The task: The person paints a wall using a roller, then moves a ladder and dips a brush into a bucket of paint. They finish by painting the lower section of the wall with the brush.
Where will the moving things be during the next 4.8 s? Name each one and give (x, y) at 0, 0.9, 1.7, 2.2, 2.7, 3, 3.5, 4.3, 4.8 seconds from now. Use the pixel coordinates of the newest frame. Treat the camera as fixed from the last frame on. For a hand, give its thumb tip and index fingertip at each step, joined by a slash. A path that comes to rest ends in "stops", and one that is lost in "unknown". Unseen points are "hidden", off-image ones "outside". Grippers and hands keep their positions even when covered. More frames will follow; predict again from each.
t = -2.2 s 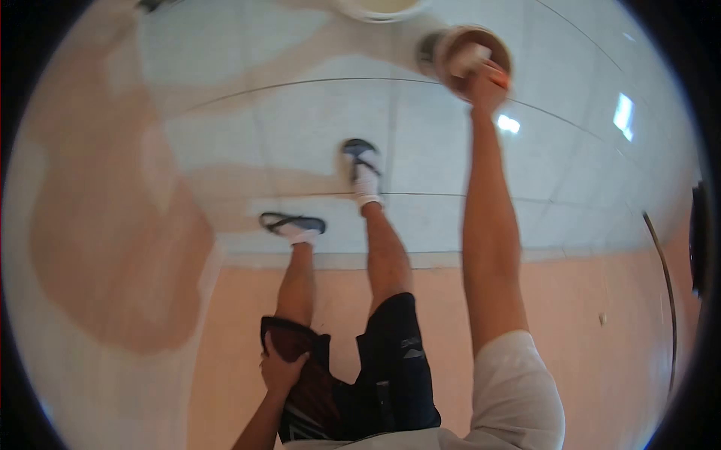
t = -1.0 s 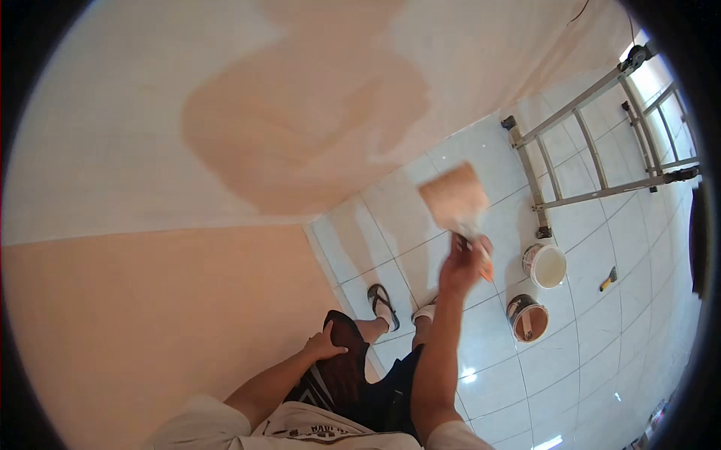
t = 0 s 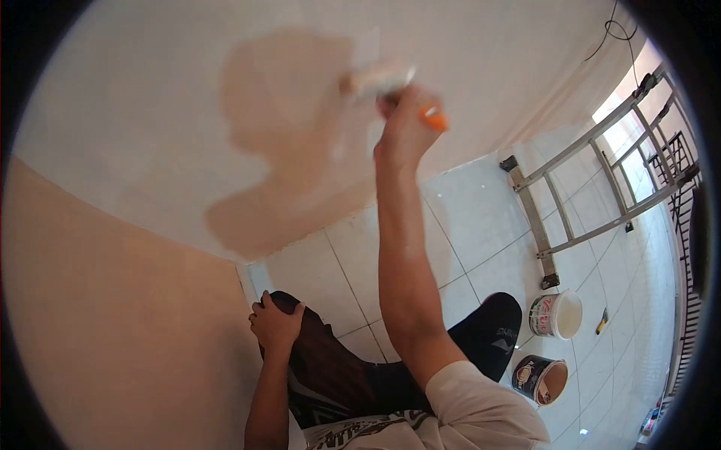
wide paintbrush with orange-tipped handle: (393, 85) (431, 51) (410, 136) (443, 70) (428, 105) (434, 129) (467, 83) (451, 134) (598, 319)
right hand: (403, 87)/(408, 88) (451, 67)/(454, 64) (429, 149)/(425, 145) (467, 88)/(461, 77) (447, 110)/(440, 105) (451, 140)/(446, 130) (484, 96)/(475, 93) (468, 132)/(459, 125) (611, 326)/(610, 322)

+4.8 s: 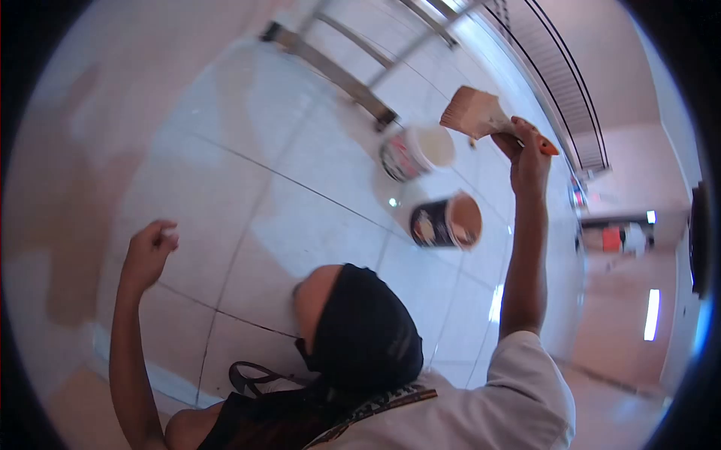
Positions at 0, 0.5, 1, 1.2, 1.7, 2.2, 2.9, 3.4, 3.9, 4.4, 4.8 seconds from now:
wide paintbrush with orange-tipped handle: (493, 121) (480, 222) (460, 216) (459, 213) (462, 215) (488, 237) (458, 216) (494, 229) (484, 222) (456, 208) (484, 221)
left hand: (174, 237)/(173, 227) (210, 296)/(206, 282) (216, 308)/(210, 291) (220, 306)/(214, 289) (219, 300)/(213, 283) (224, 292)/(220, 274) stops
right hand: (522, 123)/(513, 119) (492, 217)/(487, 220) (470, 210)/(464, 214) (468, 209)/(465, 211) (473, 212)/(468, 216) (504, 245)/(497, 242) (468, 212)/(465, 218) (506, 229)/(500, 229) (500, 223)/(495, 223) (458, 207)/(459, 207) (494, 220)/(491, 222)

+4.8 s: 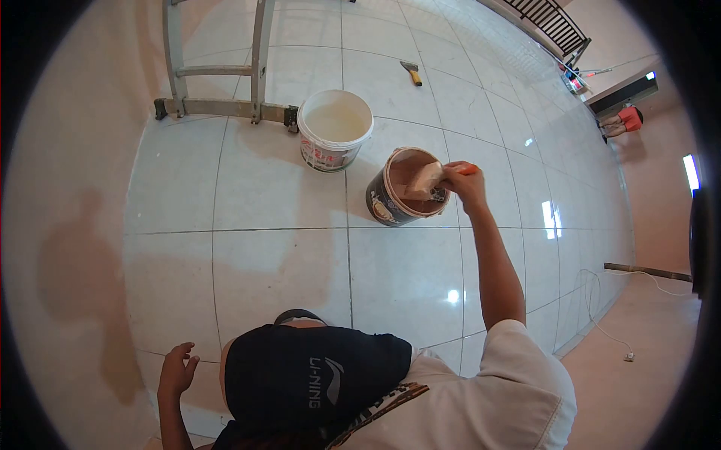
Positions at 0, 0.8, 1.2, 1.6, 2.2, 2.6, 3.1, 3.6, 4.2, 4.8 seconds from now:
wide paintbrush with orange-tipped handle: (434, 175) (466, 190) (461, 188) (463, 187) (454, 197) (321, 79) (104, 269) (128, 306) (83, 315) (125, 301)
left hand: (196, 360)/(191, 347) (201, 357)/(195, 342) (204, 355)/(199, 343) (206, 358)/(201, 346) (207, 358)/(201, 342) (199, 396)/(193, 376) (216, 441)/(208, 429) (197, 440)/(186, 423) (194, 439)/(183, 425) (188, 430)/(177, 411)
right hand: (445, 168)/(445, 171) (486, 195)/(478, 193) (484, 198)/(476, 196) (485, 202)/(478, 200) (478, 216)/(470, 214) (367, 86)/(347, 84) (116, 253)/(114, 252) (131, 299)/(133, 295) (89, 308)/(88, 306) (127, 296)/(128, 293)

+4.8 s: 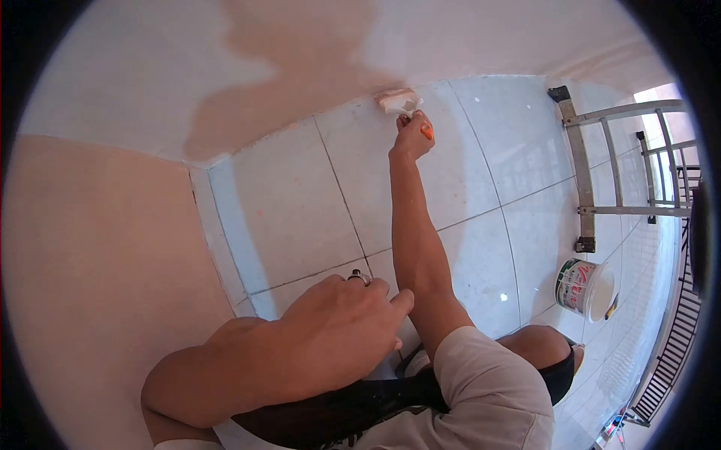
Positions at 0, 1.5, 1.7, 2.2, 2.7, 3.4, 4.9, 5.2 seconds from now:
wide paintbrush with orange-tipped handle: (406, 108) (437, 79) (456, 95) (388, 105) outside outside outside outside
left hand: (390, 344)/(392, 300) (397, 347)/(401, 305) (401, 346)/(405, 309) (391, 361)/(393, 321) (387, 373)/(385, 346) (398, 375)/(393, 338) (402, 381)/(393, 347) (414, 380)/(407, 345)
right hand: (419, 113)/(417, 111) (456, 91)/(451, 86) (477, 116)/(472, 108) (400, 112)/(399, 108) (435, 10)/(419, 2) outside outside outside

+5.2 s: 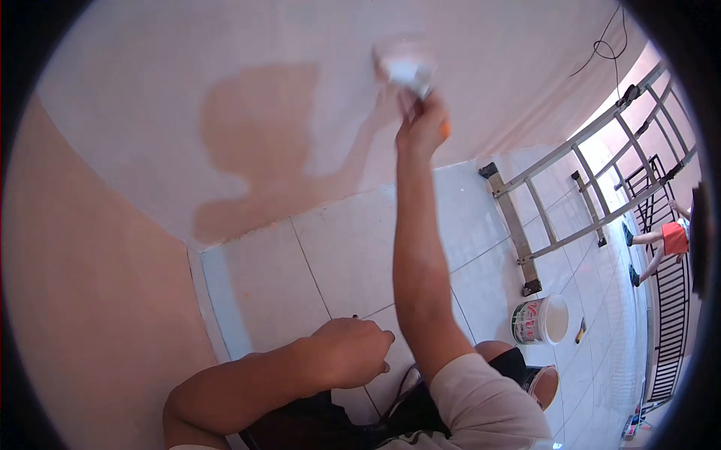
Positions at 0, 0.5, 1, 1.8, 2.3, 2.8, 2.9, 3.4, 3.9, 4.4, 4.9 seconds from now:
wide paintbrush with orange-tipped handle: (412, 77) (449, 18) (365, 207) (321, 211) (342, 163) (349, 202) (349, 184) (380, 192) (389, 119) (384, 149) (393, 136)
left hand: (384, 367)/(376, 349) (389, 366)/(378, 348) (379, 380)/(367, 364) (361, 367)/(358, 355) (363, 368)/(362, 360) (360, 368)/(352, 355) (360, 368)/(353, 356) (370, 361)/(363, 346) (375, 354)/(366, 340) (381, 360)/(371, 345) (379, 358)/(371, 342)
right hand: (434, 96)/(430, 89) (477, 40)/(469, 33) (376, 213)/(375, 211) (328, 213)/(329, 211) (361, 182)/(356, 176) (358, 202)/(357, 201) (360, 185)/(358, 182) (394, 198)/(389, 196) (409, 125)/(404, 117) (402, 164)/(397, 158) (415, 145)/(409, 141)

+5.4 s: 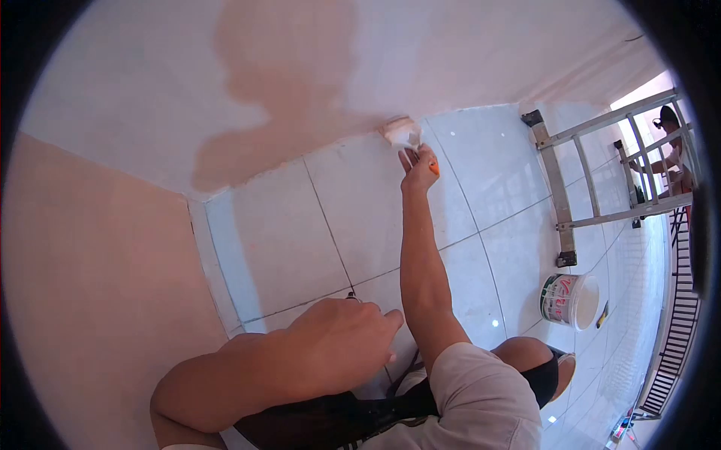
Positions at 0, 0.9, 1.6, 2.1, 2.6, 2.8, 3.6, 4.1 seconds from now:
wide paintbrush with orange-tipped handle: (409, 139) (364, 154) (309, 157) (335, 128) (283, 72) hidden outside (318, 76)
left hand: (386, 353)/(380, 331) (383, 362)/(379, 339) (346, 371)/(351, 353) (352, 372)/(354, 357) (382, 359)/(402, 335) (437, 415)/(482, 368) (439, 440)/(491, 389) (445, 439)/(501, 407)
right hand: (423, 147)/(422, 143) (382, 165)/(379, 162) (318, 157)/(317, 154) (355, 143)/(356, 133) (313, 71)/(302, 63) outside outside (345, 66)/(336, 66)

